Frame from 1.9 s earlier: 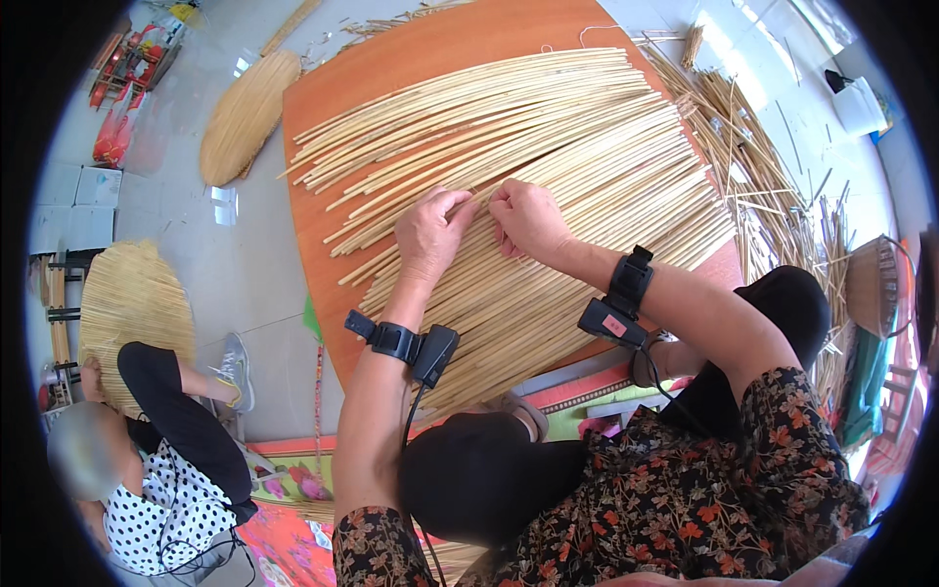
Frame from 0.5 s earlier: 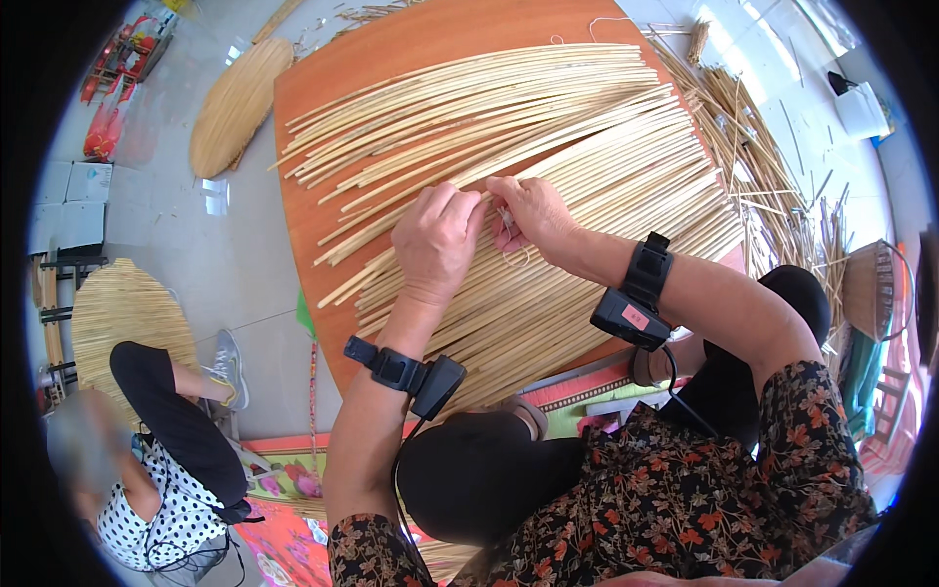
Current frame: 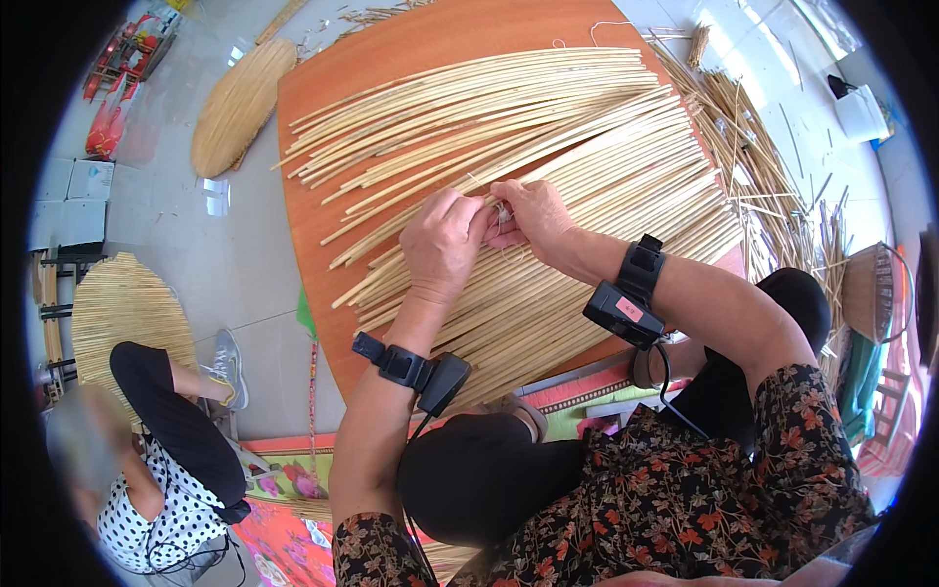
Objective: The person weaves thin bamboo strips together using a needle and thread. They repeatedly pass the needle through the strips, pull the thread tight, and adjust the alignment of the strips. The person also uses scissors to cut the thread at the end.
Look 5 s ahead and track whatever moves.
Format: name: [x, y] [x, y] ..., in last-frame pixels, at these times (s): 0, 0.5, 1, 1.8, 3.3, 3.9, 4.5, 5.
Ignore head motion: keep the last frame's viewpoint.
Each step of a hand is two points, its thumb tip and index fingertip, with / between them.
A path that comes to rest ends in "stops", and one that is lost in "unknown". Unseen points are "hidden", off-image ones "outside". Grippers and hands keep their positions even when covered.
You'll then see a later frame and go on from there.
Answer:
white thread: [508, 245] [559, 231] [540, 219] [518, 210] [473, 133] [482, 138] [550, 277] [556, 270]
left hand: [488, 211]/[479, 208] [482, 208]/[475, 207] [479, 199]/[467, 196] [488, 216]/[480, 213] [484, 241]/[478, 207] [491, 254]/[488, 217] [563, 275]/[507, 189] [532, 281]/[524, 274]
right hand: [495, 185]/[484, 203] [488, 190]/[489, 187] [470, 181]/[476, 180] [488, 164]/[486, 158] [466, 8]/[461, 13] [443, 9]/[444, 18] [551, 234]/[550, 243] [583, 259]/[575, 270]

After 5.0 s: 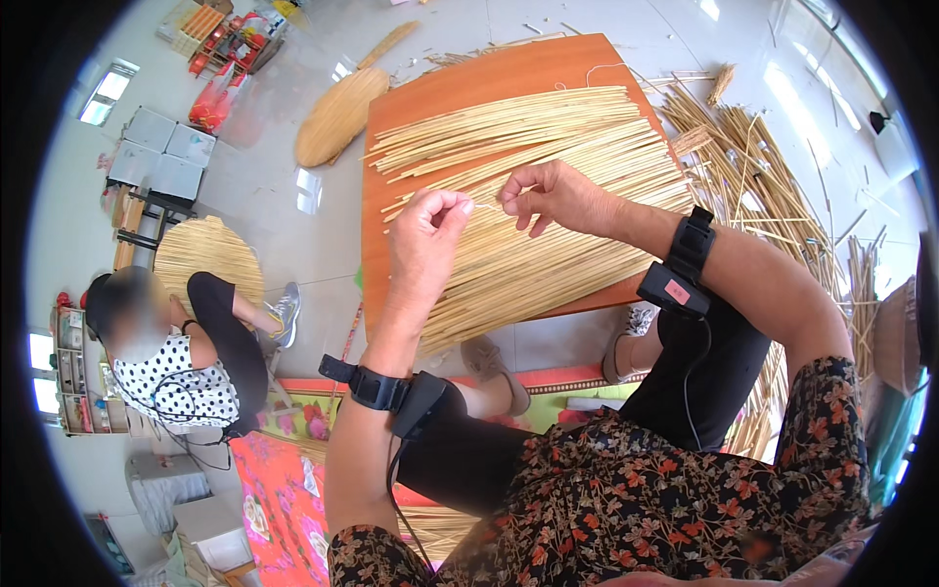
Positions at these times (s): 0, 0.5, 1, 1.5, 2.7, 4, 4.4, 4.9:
white thread: [487, 207] [477, 195] [466, 200] [455, 209] [473, 158] [479, 172] [464, 197] [474, 207]
sewing needle: hidden hidden hidden [481, 199] [468, 166] [459, 148] hidden hidden
left hand: [467, 207]/[466, 205] [463, 210]/[463, 205] [455, 209]/[453, 208] [412, 221]/[412, 222] [438, 208]/[439, 200] [397, 181]/[407, 175] [391, 199]/[407, 175] [457, 166]/[471, 167]
right hand: [507, 203]/[506, 213] [493, 197]/[487, 189] [468, 213]/[458, 198] [491, 196]/[486, 202] [482, 163]/[482, 171] [469, 151]/[471, 159] [439, 155]/[441, 163] [459, 141]/[461, 150]

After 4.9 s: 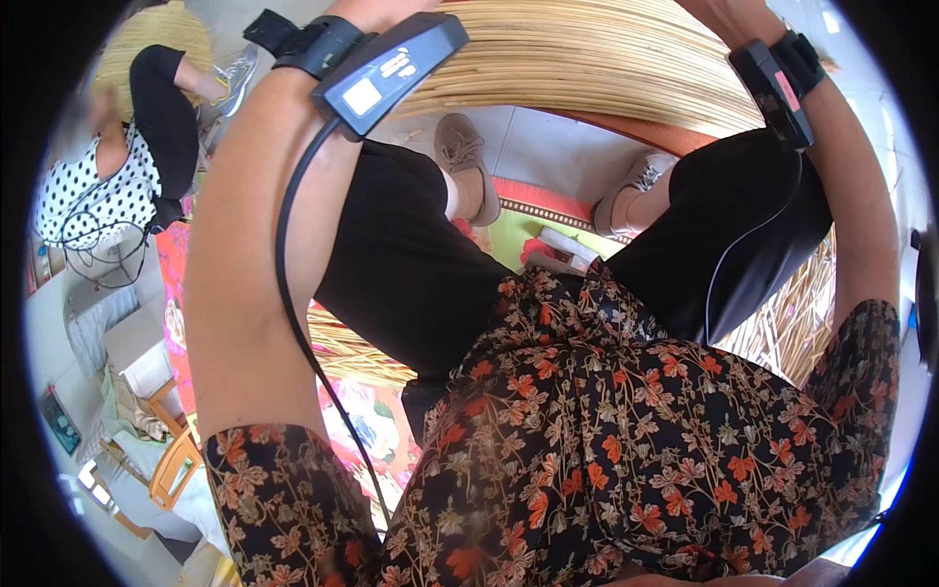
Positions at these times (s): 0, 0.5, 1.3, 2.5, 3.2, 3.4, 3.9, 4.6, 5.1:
yellow and green scissors: hidden hidden hidden hidden hidden hidden [633, 269] [722, 237] [804, 205]
left hand: outside outside [454, 294]/[459, 290] outside outside outside outside outside outside
right hand: outside outside outside outside [804, 12]/[788, 7] [872, 165]/[858, 148] [656, 285]/[650, 284] [640, 274]/[640, 262] [816, 191]/[798, 183]

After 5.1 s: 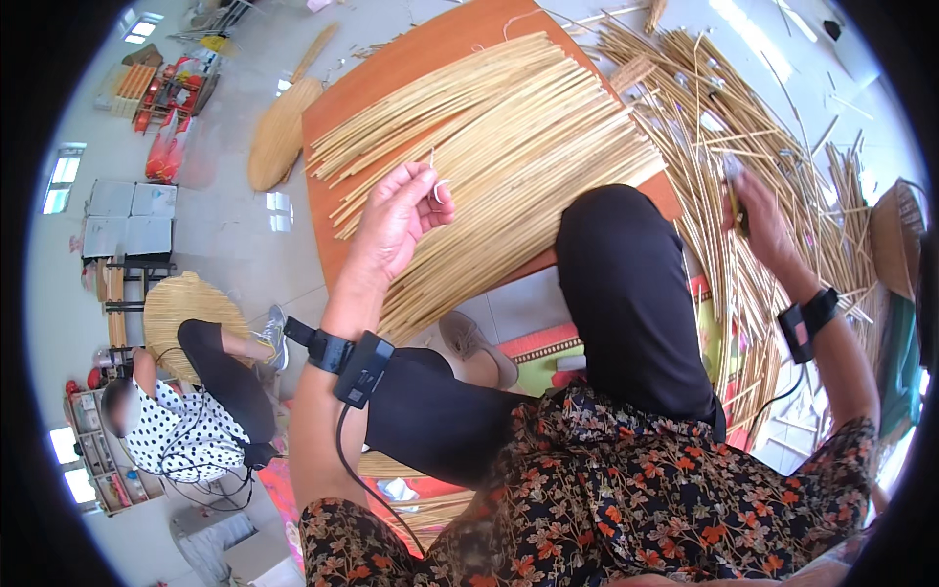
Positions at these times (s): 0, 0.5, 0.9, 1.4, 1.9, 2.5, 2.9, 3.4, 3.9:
white thread: [439, 191] [444, 200] [441, 194] [433, 178] [435, 153] [446, 163] [435, 146] [398, 143] [388, 134]
yellow and green scissors: [737, 203] [479, 133] [464, 145] [468, 143] [476, 126] [469, 113] [492, 100] [472, 157] [460, 165]
left hand: [428, 173]/[432, 177] [430, 171]/[440, 181] [414, 175]/[425, 179] [404, 162]/[416, 166] [402, 165]/[411, 167] [438, 165]/[443, 167] [402, 160]/[410, 161] [374, 153]/[382, 148] [362, 147]/[371, 138]
right hand: [736, 180]/[722, 187] [457, 163]/[455, 161] [449, 181]/[459, 184] [439, 185]/[455, 187] [458, 164]/[465, 170] [447, 145]/[449, 154] [462, 128]/[466, 137] [445, 123]/[453, 189] [432, 127]/[440, 194]

